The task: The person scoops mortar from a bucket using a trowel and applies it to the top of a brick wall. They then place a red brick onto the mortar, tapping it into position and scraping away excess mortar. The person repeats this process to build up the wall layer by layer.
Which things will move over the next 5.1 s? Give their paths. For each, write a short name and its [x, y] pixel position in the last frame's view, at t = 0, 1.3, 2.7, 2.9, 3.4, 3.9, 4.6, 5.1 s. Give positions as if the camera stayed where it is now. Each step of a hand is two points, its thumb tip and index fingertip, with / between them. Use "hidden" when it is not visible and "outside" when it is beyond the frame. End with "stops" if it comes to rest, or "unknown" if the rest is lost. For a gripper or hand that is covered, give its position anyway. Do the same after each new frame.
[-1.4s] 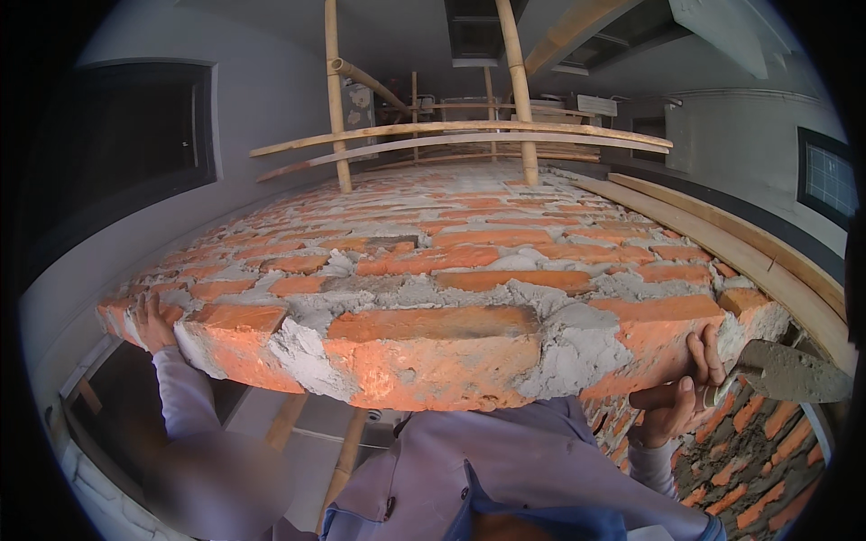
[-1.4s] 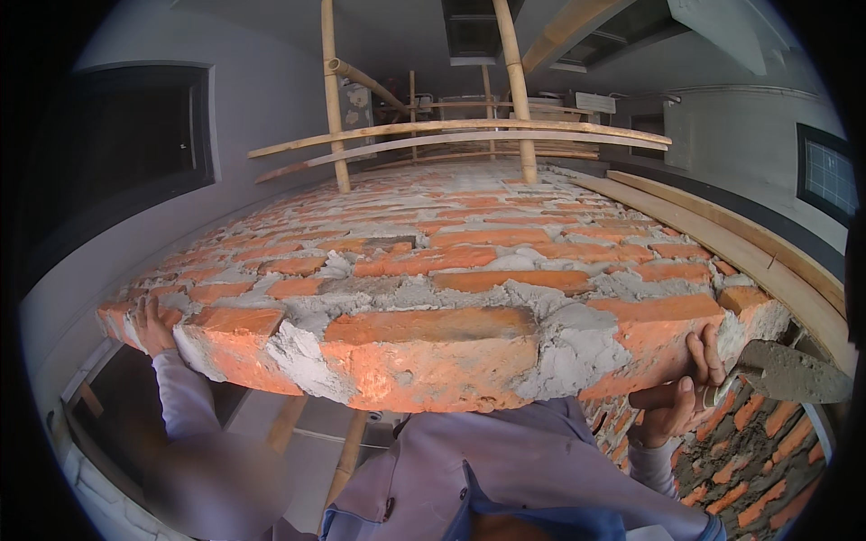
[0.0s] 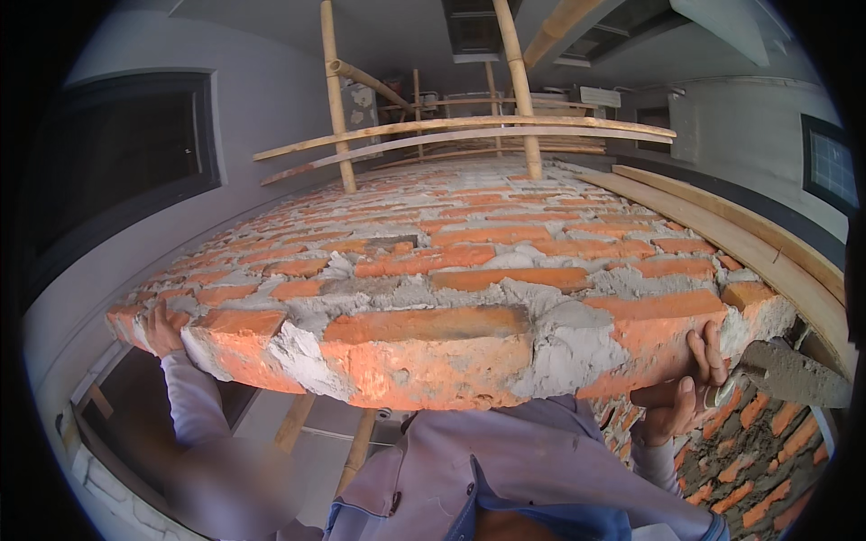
left hand: [164, 314]/[160, 300] [174, 307]/[173, 295] [168, 318]/[167, 304] [165, 318]/[163, 302] [162, 318]/[161, 303] [167, 321]/[166, 306] [168, 313]/[163, 298] [183, 306]/[165, 287]

